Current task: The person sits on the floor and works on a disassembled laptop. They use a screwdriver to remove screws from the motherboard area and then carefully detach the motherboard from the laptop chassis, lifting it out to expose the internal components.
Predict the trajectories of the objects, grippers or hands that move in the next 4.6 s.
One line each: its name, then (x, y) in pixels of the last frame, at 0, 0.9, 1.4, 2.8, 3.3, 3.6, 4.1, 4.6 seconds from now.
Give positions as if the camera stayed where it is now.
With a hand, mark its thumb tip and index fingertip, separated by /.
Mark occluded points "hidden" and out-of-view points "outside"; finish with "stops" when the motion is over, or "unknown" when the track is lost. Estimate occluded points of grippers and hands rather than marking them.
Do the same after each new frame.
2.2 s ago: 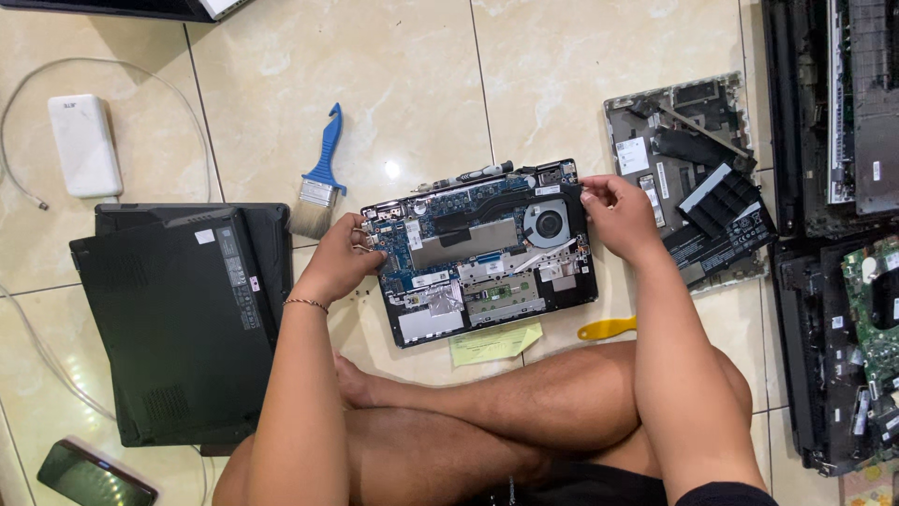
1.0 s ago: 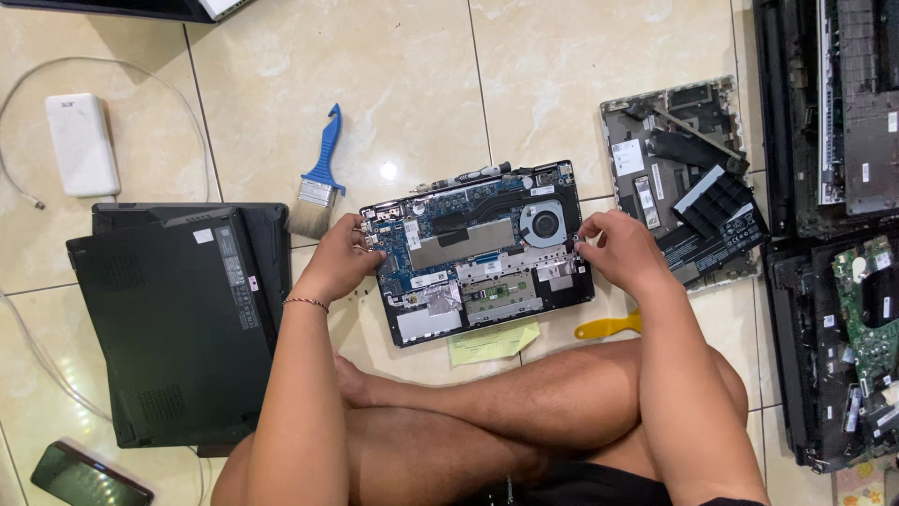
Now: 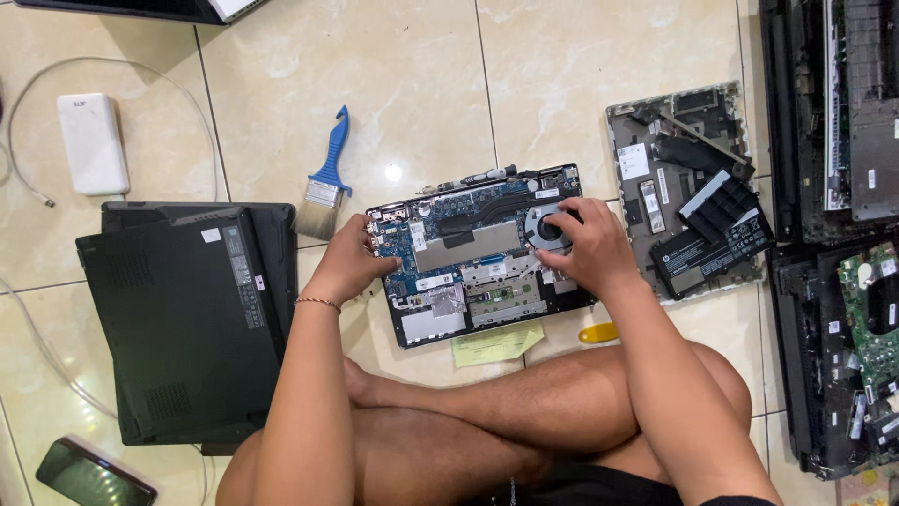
left hand: (395, 269)/(377, 232) (391, 252)/(374, 232) (388, 246)/(365, 228) (530, 236)/(529, 209) (542, 209)/(537, 187) (544, 209)/(538, 188) (543, 208)/(545, 186) (552, 207)/(548, 186)
right hand: (539, 247)/(550, 220) (533, 240)/(536, 237) (529, 237)/(531, 231) (565, 205)/(564, 201) (573, 216)/(584, 204) (577, 212)/(574, 212) (576, 202)/(577, 202) (570, 200)/(575, 204)

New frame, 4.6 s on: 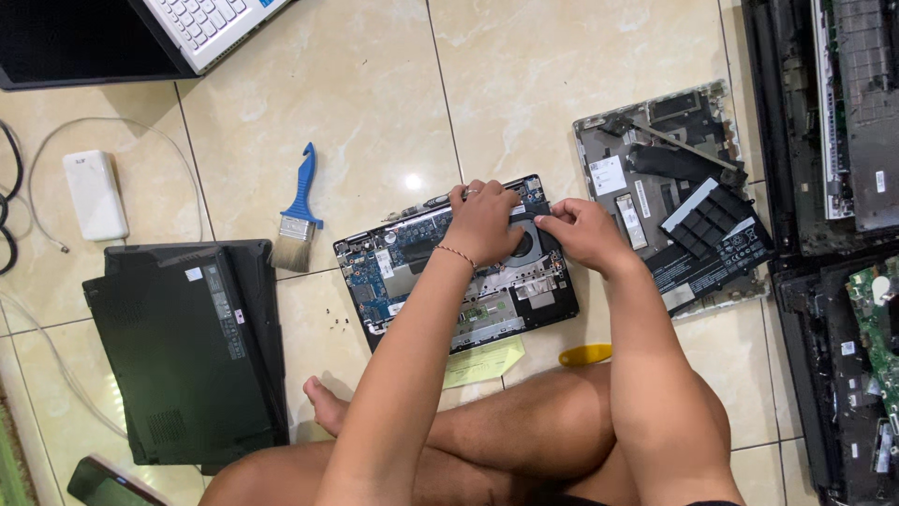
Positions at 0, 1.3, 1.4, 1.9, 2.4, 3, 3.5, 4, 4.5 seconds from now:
left hand: (519, 230)/(516, 208) (515, 215)/(518, 204) (515, 214)/(517, 203) (506, 211)/(513, 199) (484, 266)/(473, 225) (470, 281)/(462, 203) stops
right hand: (537, 222)/(546, 225) (553, 221)/(542, 214) (555, 221)/(543, 209) (542, 227)/(540, 210) (543, 226)/(543, 206) (546, 233)/(543, 190) (547, 227)/(540, 195) (526, 225)/(531, 188) (498, 239)/(497, 210)

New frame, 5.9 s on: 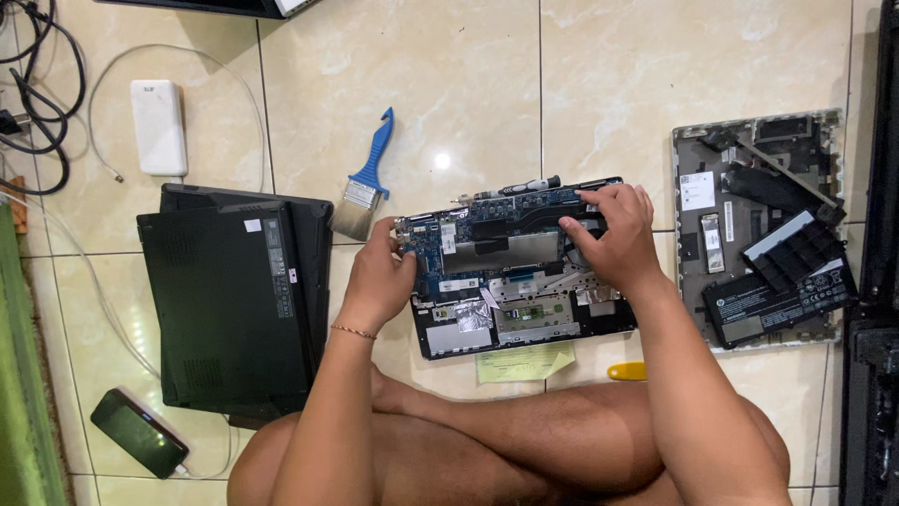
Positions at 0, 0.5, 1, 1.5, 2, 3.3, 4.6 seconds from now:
left hand: (408, 253)/(395, 216) (408, 268)/(406, 234) (410, 264)/(408, 237) (412, 260)/(406, 232) (409, 262)/(406, 230) (421, 259)/(414, 245) (559, 262)/(551, 267)
right hand: (563, 219)/(581, 197) (592, 213)/(579, 191) (639, 228)/(623, 207) (646, 216)/(631, 189) (641, 226)/(620, 205) (610, 231)/(611, 209) (564, 262)/(568, 260)

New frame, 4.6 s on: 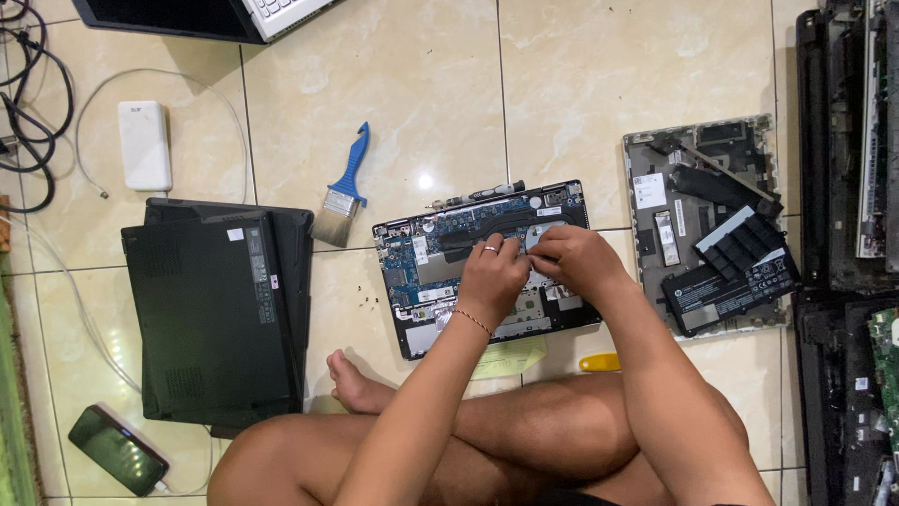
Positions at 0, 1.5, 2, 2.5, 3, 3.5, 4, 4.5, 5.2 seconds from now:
left hand: (526, 259)/(520, 265) (436, 316)/(424, 265) (464, 289)/(461, 224) (459, 286)/(463, 225) (464, 286)/(459, 230) (467, 284)/(460, 236) (468, 282)/(468, 214) (466, 277)/(462, 211) (466, 279)/(470, 222)
right hand: (531, 259)/(535, 257) (533, 269)/(533, 253) (537, 257)/(540, 250) (556, 241)/(556, 203) (560, 229)/(562, 199) (567, 222)/(563, 201) (560, 225)/(555, 197) (549, 221)/(551, 197) (536, 187)/(527, 186)

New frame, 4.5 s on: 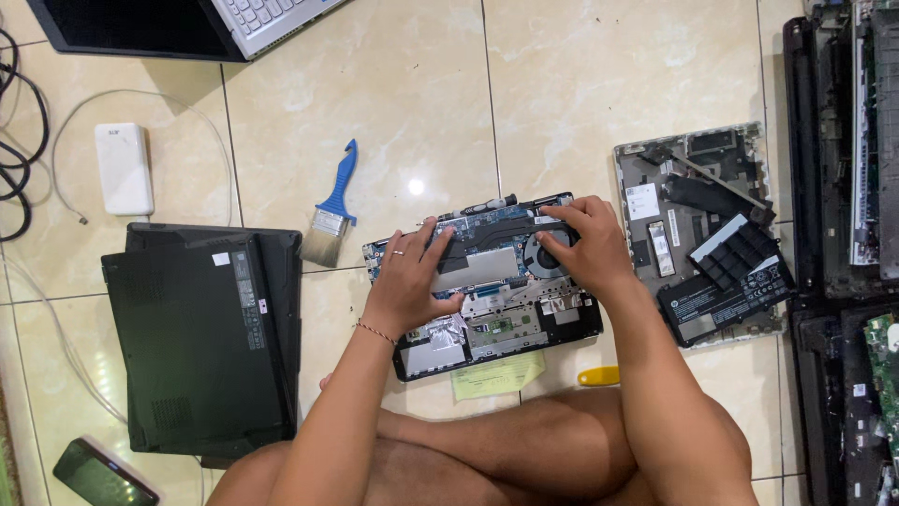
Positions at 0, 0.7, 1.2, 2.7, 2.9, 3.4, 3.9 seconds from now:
right hand: (543, 235)/(545, 211) (529, 201)/(520, 199) (472, 216)/(486, 226) (496, 215)/(530, 234) (498, 211)/(532, 229) (509, 215)/(531, 231) (517, 231)/(526, 230)

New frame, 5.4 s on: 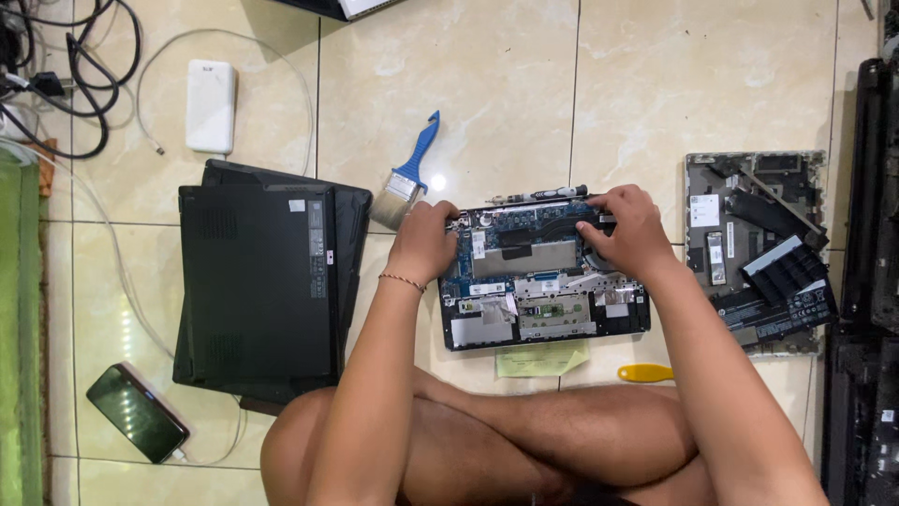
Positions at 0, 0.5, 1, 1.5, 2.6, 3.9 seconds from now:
blue laptop motherboard with cooling fan: (535, 246) (531, 251) (529, 251) (535, 251) (536, 249) (555, 242)
left hand: (456, 236)/(455, 219) (445, 227)/(453, 210) (451, 223)/(455, 195) (468, 239)/(476, 221) (481, 251)/(474, 235) (500, 248)/(488, 217)
right hand: (580, 231)/(588, 211) (449, 331)/(447, 320) (459, 328)/(462, 316) (524, 306)/(531, 290) (625, 267)/(648, 250) (636, 233)/(641, 211)

